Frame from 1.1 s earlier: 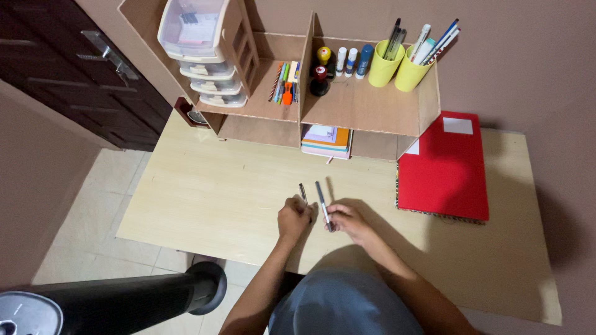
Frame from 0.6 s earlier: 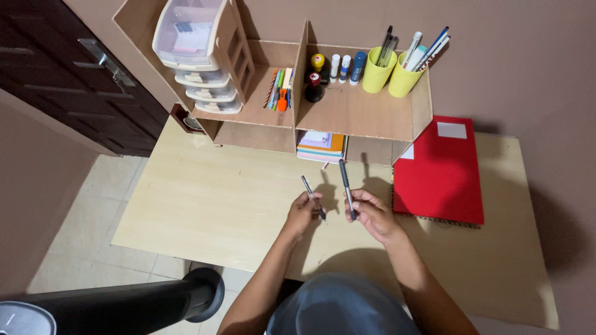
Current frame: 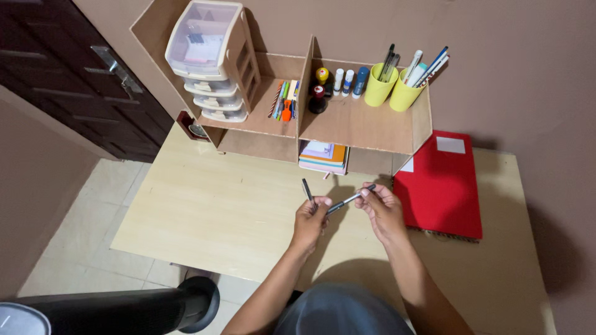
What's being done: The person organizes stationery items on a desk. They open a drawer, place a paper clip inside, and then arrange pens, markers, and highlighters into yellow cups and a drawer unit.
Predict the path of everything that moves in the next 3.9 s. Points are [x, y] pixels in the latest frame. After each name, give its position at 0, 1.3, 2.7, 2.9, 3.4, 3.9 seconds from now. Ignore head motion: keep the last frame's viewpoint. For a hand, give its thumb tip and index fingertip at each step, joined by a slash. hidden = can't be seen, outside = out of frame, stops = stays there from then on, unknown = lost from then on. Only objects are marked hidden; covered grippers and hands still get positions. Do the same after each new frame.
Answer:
grey and silver pen with dark cap: [350, 199] [384, 64] hidden hidden hidden hidden
slim pen with black grip: [310, 197] [293, 215] [334, 188] [336, 192] [401, 88] [391, 55]
left hand: [328, 202]/[330, 203] [294, 222]/[304, 219] [331, 183]/[346, 188] [338, 191]/[347, 194] [309, 221]/[313, 213] [296, 222]/[298, 217]
right hand: [366, 192]/[365, 186] [389, 46]/[394, 42] [343, 176]/[338, 156] [339, 181]/[335, 164] [407, 81]/[413, 76] [393, 45]/[402, 30]

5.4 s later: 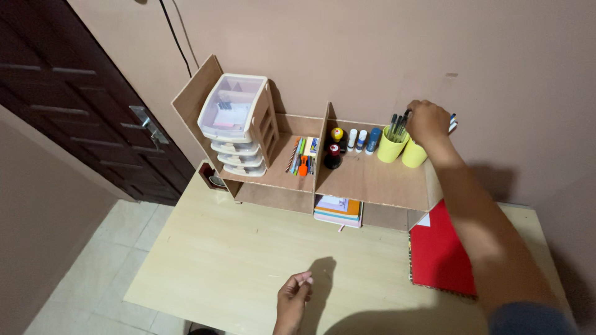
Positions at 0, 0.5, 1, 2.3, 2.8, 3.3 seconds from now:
left hand: [310, 282]/[312, 274] [310, 281]/[313, 273] [309, 283]/[311, 275] [346, 289]/[364, 296] outside outside
right hand: [413, 114]/[408, 108] [409, 121]/[403, 113] [401, 120]/[401, 110] [355, 298]/[352, 282] outside outside

